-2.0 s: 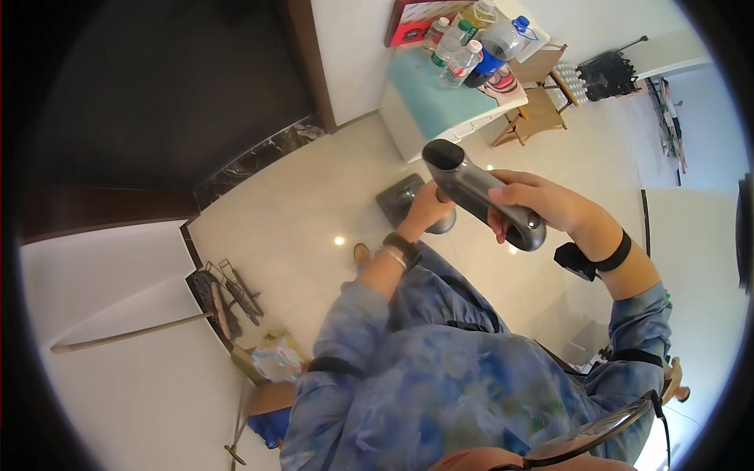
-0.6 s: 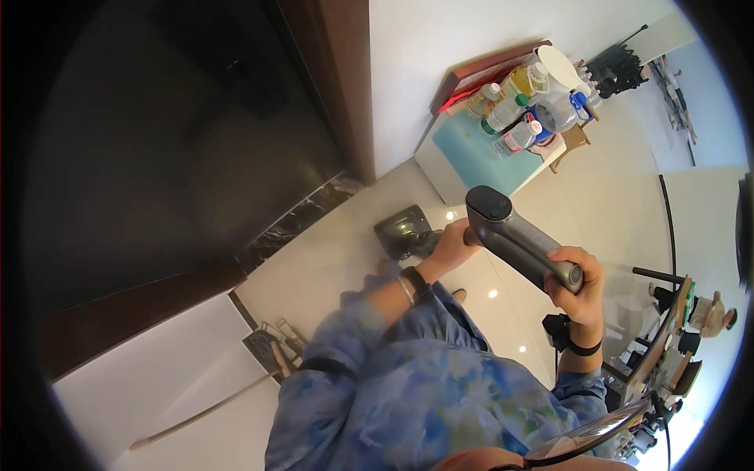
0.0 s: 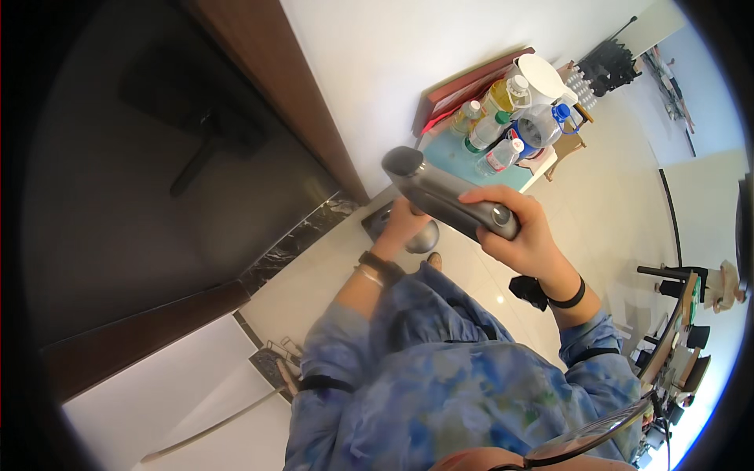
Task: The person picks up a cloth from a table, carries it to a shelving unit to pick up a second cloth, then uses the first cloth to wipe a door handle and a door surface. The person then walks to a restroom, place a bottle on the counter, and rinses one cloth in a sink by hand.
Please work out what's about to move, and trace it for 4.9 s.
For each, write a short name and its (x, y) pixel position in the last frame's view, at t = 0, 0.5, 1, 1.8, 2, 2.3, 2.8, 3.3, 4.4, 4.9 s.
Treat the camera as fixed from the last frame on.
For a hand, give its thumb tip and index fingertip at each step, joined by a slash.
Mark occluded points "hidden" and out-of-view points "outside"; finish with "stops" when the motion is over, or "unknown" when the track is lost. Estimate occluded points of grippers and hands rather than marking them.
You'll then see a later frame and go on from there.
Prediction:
grey upright vacuum cleaner: (418, 206) (408, 183) (388, 156) (371, 142) (376, 134) (423, 187) (459, 219) (474, 214) hidden hidden
left hand: (436, 208)/(433, 198) (434, 181)/(429, 169) (416, 174)/(408, 162) (392, 165)/(380, 153) (393, 162)/(381, 149) (391, 164)/(380, 150) (393, 158)/(377, 143) (380, 141)/(375, 136) (511, 216)/(507, 210) (574, 195)/(572, 194)
right hand: (490, 232)/(467, 198) (472, 197)/(446, 168) (444, 177)/(429, 144) (401, 154)/(388, 121) (393, 150)/(385, 116) (428, 162)/(443, 105) (514, 353)/(532, 338) (496, 392)/(511, 386) (524, 377)/(523, 378) (539, 356)/(535, 358)

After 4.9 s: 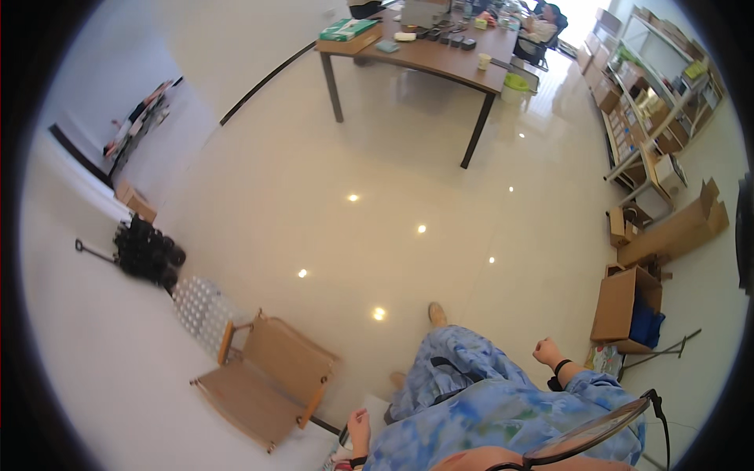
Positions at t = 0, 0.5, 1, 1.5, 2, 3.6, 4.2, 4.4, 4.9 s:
light blue cloth: (388, 46) (388, 46) (388, 46) (388, 46) (390, 46) (494, 104) (552, 154) (588, 155) (625, 120)
left hand: (364, 412)/(362, 409) (351, 278)/(347, 273) (339, 151)/(337, 148) (351, 71)/(351, 68) (346, 50)/(348, 49) (439, 63)/(443, 64) (516, 92)/(519, 94) (538, 98)/(541, 99) (563, 93)/(564, 93)
right hand: (534, 352)/(535, 351) (523, 189)/(525, 189) (493, 127)/(493, 128) (442, 71)/(440, 68) (392, 56)/(398, 59) (482, 125)/(485, 122) (543, 169)/(548, 167) (582, 174)/(586, 172) (626, 139)/(625, 137)

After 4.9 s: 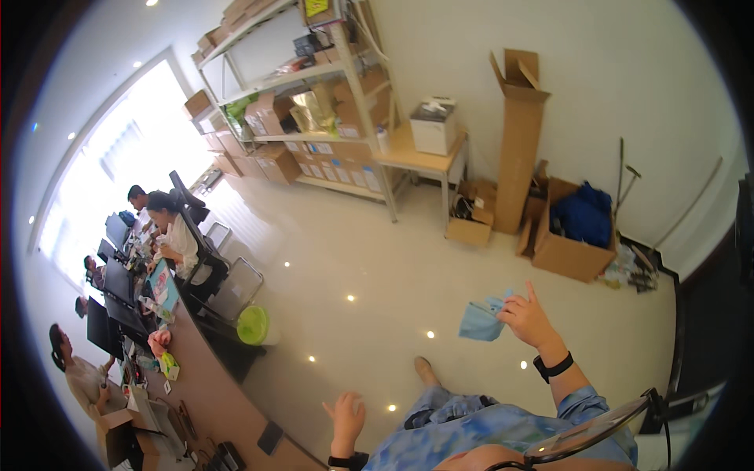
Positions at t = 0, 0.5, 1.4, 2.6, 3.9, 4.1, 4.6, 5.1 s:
light blue cloth: (484, 319) (408, 198) (262, 160) (257, 148) (307, 128) (318, 124) (324, 118) (322, 115)
crumpled light blue cloth: hidden hidden (353, 115) (353, 115) (350, 116) (343, 115) (336, 115) (334, 111)
left hand: (363, 403)/(361, 398) (321, 263)/(319, 257) (272, 181)/(265, 172) (254, 153)/(257, 150) (309, 135)/(311, 134) (322, 133)/(327, 130) (330, 124)/(335, 123) (331, 121)/(335, 118)
right hand: (508, 317)/(504, 319) (431, 203)/(429, 204) (266, 162)/(266, 162) (298, 155)/(302, 155) (363, 112)/(368, 112) (355, 115)/(359, 115) (348, 116)/(351, 119) (362, 97)/(366, 96)

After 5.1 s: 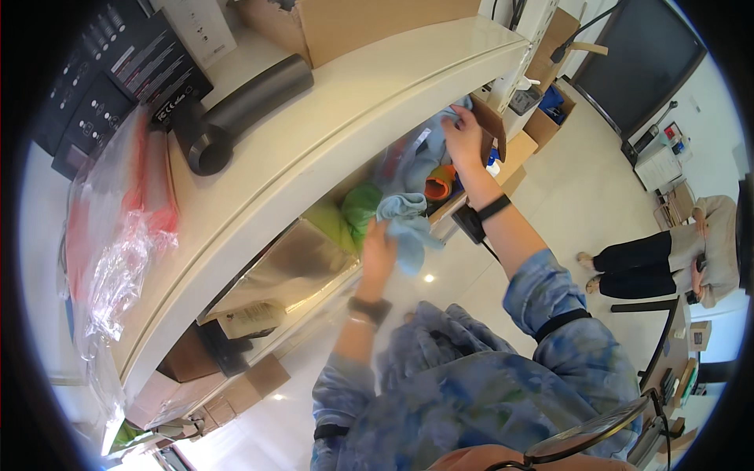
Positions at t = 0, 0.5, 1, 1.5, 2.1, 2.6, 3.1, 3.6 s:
light blue cloth: (411, 245) (404, 212) (372, 178) (350, 266) (337, 317) (299, 338) (301, 355) (303, 380)
crumpled light blue cloth: (401, 208) (388, 187) hidden hidden hidden hidden hidden hidden
light blue cloth: (443, 132) (502, 187) (408, 208) (388, 269) (380, 307) hidden hidden hidden
folded light blue cloth: hidden (434, 156) (434, 156) (434, 156) (434, 123) (298, 320) hidden hidden
left hand: (392, 236)/(391, 222) (384, 209)/(378, 193) (364, 213)/(355, 188) (351, 294)/(330, 273) (348, 336)/(331, 321) (314, 352)/(302, 335) (309, 374)/(299, 358) (317, 401)/(294, 390)
right hand: (444, 120)/(450, 112) (519, 200)/(523, 189) (403, 244)/(397, 221) (422, 202)/(422, 197) (439, 121)/(436, 121) (356, 370)/(355, 361) (363, 287)/(363, 275) (401, 206)/(398, 201)

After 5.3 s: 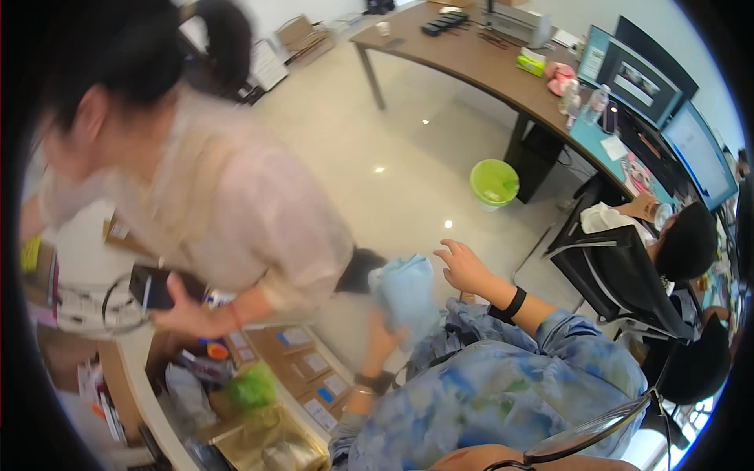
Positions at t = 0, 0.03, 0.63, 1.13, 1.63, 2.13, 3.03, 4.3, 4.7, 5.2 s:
light blue cloth: (406, 294) (412, 283) (401, 145) (325, 109) (261, 139) (229, 181) (264, 212) (218, 224) (201, 193) (196, 136)
white pump bottle with blue top: (220, 293) (220, 293) (220, 293) (220, 293) (220, 293) (220, 293) (220, 295) (196, 195) (208, 137) (235, 101)
left hand: (405, 326)/(386, 308) (410, 315)/(393, 296) (397, 162)/(382, 151) (327, 116)/(316, 118) (270, 142)/(262, 149) (237, 176)/(235, 188) (266, 194)/(277, 205) (224, 215)/(220, 232) (204, 195)/(197, 201) (193, 141)/(190, 142)
right hand: (452, 270)/(438, 255) (459, 261)/(446, 245) (493, 116)/(486, 101) (467, 31)/(460, 23) (319, 29)/(313, 28) (229, 85)/(223, 87) (207, 293)/(209, 297) (189, 184)/(184, 189) (206, 127)/(202, 127) (231, 92)/(229, 92)

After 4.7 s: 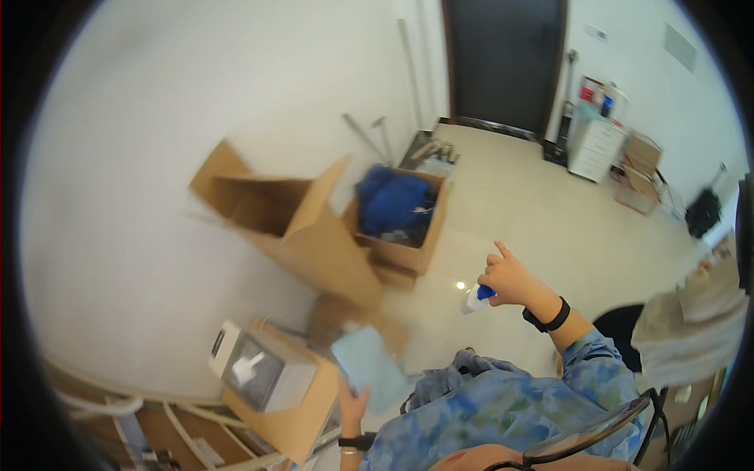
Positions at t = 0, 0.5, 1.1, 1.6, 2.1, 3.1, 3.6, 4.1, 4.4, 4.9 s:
light blue cloth: (369, 367) (467, 219) (521, 117) (539, 74) (542, 58) (543, 62) (540, 63) (532, 63) (538, 68) (564, 72)
white pump bottle with blue top: (477, 298) (562, 250) (587, 192) (596, 156) (595, 151) (588, 126) (595, 114) (598, 99) (593, 98) (582, 93)
dark door with lever handle: (504, 59) (504, 59) (504, 59) (504, 59) (504, 59) (517, 19) (513, 19) (496, 7) (486, 19) (481, 24)
left hand: (367, 388)/(352, 370) (456, 226)/(451, 211) (514, 115)/(511, 109) (537, 70)/(536, 68) (543, 55)/(541, 55) (539, 58)/(540, 59) (537, 59)/(536, 59) (530, 60)/(527, 59) (536, 66)/(533, 64) (564, 73)/(559, 72)
right hand: (495, 301)/(492, 291) (576, 245)/(574, 236) (596, 189)/(597, 183) (603, 152)/(604, 150) (602, 146)/(605, 146) (593, 121)/(596, 123) (599, 110)/(601, 109) (603, 96)/(602, 93) (599, 95)/(596, 91) (588, 89)/(585, 86)

